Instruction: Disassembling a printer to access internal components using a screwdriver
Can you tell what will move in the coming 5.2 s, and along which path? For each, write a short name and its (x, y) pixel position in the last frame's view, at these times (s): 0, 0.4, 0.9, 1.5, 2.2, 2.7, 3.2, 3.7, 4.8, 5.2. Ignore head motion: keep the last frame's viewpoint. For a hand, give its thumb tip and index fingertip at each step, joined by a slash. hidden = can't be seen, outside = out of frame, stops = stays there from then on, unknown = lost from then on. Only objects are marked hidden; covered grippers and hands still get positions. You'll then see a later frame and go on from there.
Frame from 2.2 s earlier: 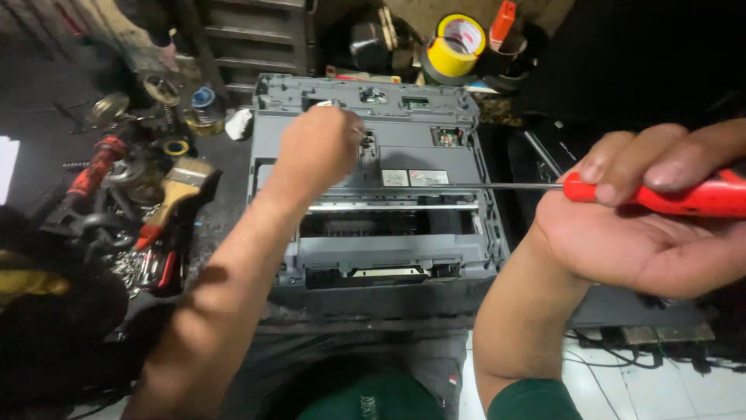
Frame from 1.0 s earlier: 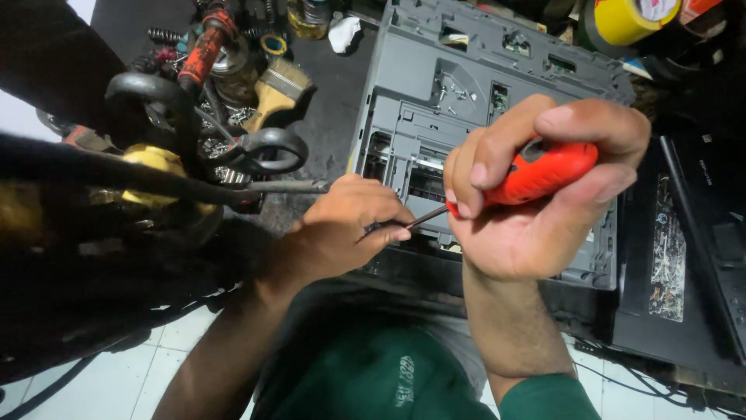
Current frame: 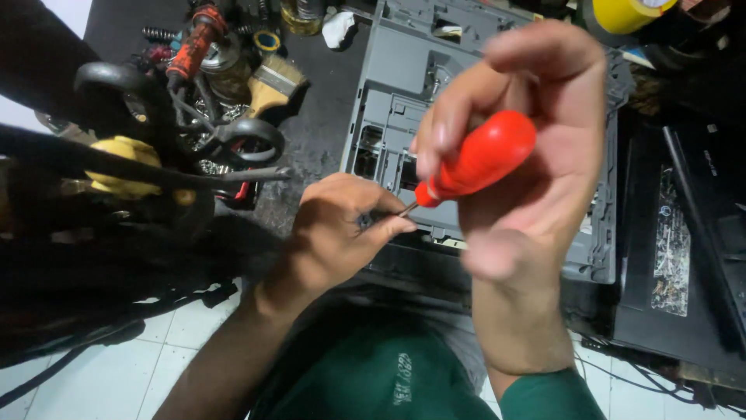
red-handled screwdriver: (466, 167) (481, 169) (467, 145) (503, 164) (600, 213) (667, 269) (675, 279) (549, 200) (597, 207) (656, 250)
left hand: (416, 227)/(402, 214) (411, 223)/(418, 209) (410, 220)/(402, 202) (423, 236)/(398, 217) (386, 247)/(371, 242) (363, 241)/(363, 250) (352, 235)/(356, 236) (392, 219)/(362, 219) (381, 244)/(376, 217) (388, 230)/(376, 243)
right hand: (497, 242)/(496, 69) (613, 145)/(424, 101) (527, 161)/outside (493, 185)/(528, 97) (734, 188)/(629, 156) outside/(745, 223) outside (662, 186)/(553, 136) (718, 203)/(575, 182) outside/(663, 232)

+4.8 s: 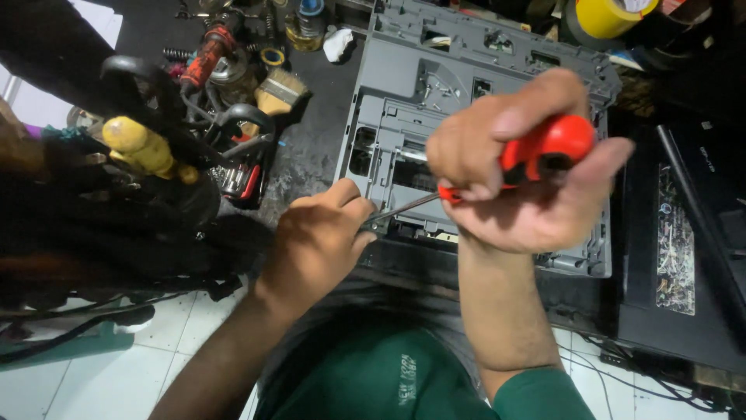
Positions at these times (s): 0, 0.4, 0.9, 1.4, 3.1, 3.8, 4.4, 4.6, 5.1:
red-handled screwdriver: (519, 163) (575, 200) (593, 251) (655, 360) hidden (473, 207) (456, 218) (425, 213) (419, 218)
white ribbed paper guide cover: (441, 237) (441, 237) (441, 237) (441, 237) (441, 237) (400, 268) (400, 267) (401, 271) (399, 274)
left hand: (373, 240)/(366, 215) (377, 225)/(366, 239) (393, 173)/(387, 181) (437, 160)/(433, 155) (383, 303)/(361, 268) (392, 275)/(380, 254) (386, 274)/(377, 248) stops
right hand: (611, 149)/(500, 143) (690, 204)/(579, 184) outside/(728, 245) (714, 392)/(698, 352) unknown

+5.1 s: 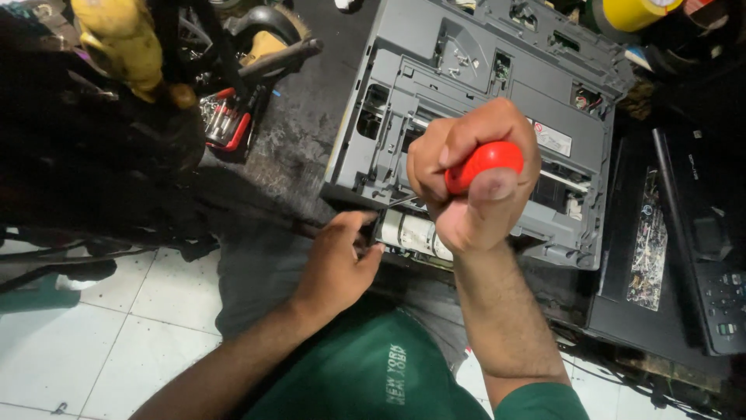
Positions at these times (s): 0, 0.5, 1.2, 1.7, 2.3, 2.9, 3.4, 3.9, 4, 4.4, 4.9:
red-handled screwdriver: (472, 173) (467, 169) (485, 162) (450, 198) (406, 190) (459, 189) (466, 179) (469, 182) (473, 176) (468, 177) (464, 174)
white ribbed paper guide cover: (429, 238) (420, 237) (429, 237) (413, 238) (389, 234) (419, 236) stops
right hand: (495, 184)/(453, 158) (489, 176)/(450, 158) (524, 164)/(475, 153) (462, 227)/(422, 196) (389, 209)/(374, 190) (481, 219)/(438, 181) (498, 202)/(450, 172) (502, 201)/(451, 175) (508, 196)/(453, 172) (498, 198)/(446, 171) (482, 197)/(444, 170)

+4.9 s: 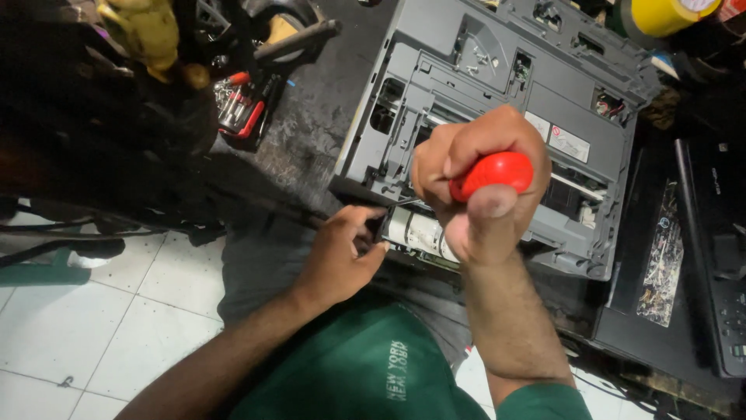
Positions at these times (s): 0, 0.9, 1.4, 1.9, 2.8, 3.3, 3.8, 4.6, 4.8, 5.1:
red-handled screwdriver: (480, 176) (607, 210) (689, 276) (708, 345) (539, 323) (614, 387) (660, 396) (705, 359) (706, 372) (689, 385)
white ribbed paper guide cover: (431, 237) (448, 248) (460, 251) (453, 248) (435, 278) (522, 314) (655, 295) (660, 269) (656, 272) (674, 264)
left hand: (385, 246)/(386, 212) (386, 249)/(389, 213) (400, 254)/(398, 215) (391, 247)/(390, 219) (368, 282)/(359, 234) (518, 282)/(534, 226) (383, 224)/(396, 204) (321, 167)/(319, 141) (342, 169)/(327, 115) (341, 156)/(338, 79)
right hand: (499, 201)/(459, 171) (709, 227)/(601, 190) (745, 291)/(690, 281) outside/(693, 332) (515, 313)/(518, 289) (605, 380)/(603, 358) (687, 362)/(682, 375) (692, 333)/(669, 363) (698, 345)/(674, 370) (663, 349)/(673, 351)

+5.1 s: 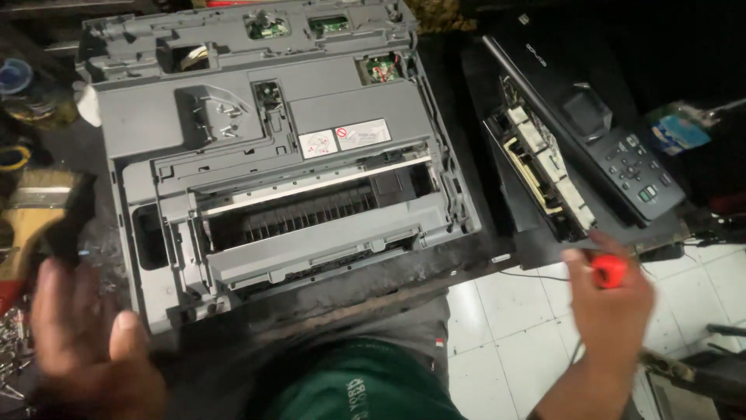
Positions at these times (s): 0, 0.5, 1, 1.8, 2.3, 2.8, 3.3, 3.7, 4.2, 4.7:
red-handled screwdriver: (606, 274) (480, 238) (487, 243) (505, 247) (518, 258) (538, 243) (558, 239) (593, 264) (614, 300) (602, 411)
gray plastic printer housing: (277, 152) (288, 155) (285, 151) (290, 152) (280, 155) (299, 141) (288, 130) (322, 126) (358, 133) (442, 155)
left hand: (125, 327)/(58, 269) (201, 272)/(129, 213) (195, 281)/(129, 217) (168, 282)/(142, 212) (124, 307)/(97, 211) (148, 308)/(87, 211) (98, 311)/(53, 201) (131, 413)/(45, 215) (92, 403)/(54, 191) outside/(76, 139)
right hand: (569, 255)/(581, 247) (450, 236)/(476, 255) (457, 234)/(472, 246) (472, 234)/(469, 231) (486, 238)/(482, 255) (506, 225)/(501, 218) (524, 218)/(522, 208) (571, 231)/(576, 210) (693, 271)/(599, 234) outside/(605, 237)

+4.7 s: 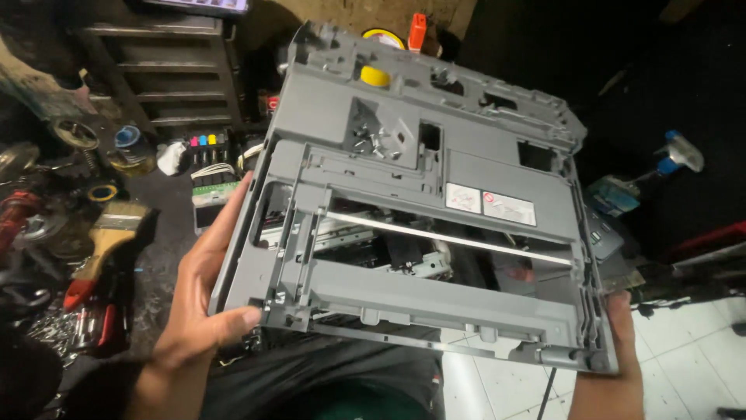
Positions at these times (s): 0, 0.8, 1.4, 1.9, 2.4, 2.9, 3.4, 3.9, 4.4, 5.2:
red-handled screwdriver: (550, 383) outside (579, 407) outside outside outside (599, 316) (562, 286) (600, 306) (563, 296)
gray plastic printer housing: (425, 196) (646, 229) (623, 218) (655, 199) (645, 182) (618, 213) (588, 182) (561, 176) (584, 181) (555, 178)
left hand: (251, 310)/(250, 177) (485, 178)/(416, 123) (585, 269)/(592, 279) (564, 180)/(567, 192) (535, 135)/(538, 147) (552, 118)/(547, 135) (505, 106)/(496, 90) (466, 114)/(438, 99) (459, 70)/(485, 105) (461, 87)/(426, 100)
right hand: (622, 292)/(539, 260) outside/(721, 344) (687, 362)/(663, 347) outside/(719, 370) outside (730, 364)/(715, 340) (612, 284)/(617, 255) (575, 256)/(584, 243) (613, 277)/(617, 247) (573, 267)/(579, 241)

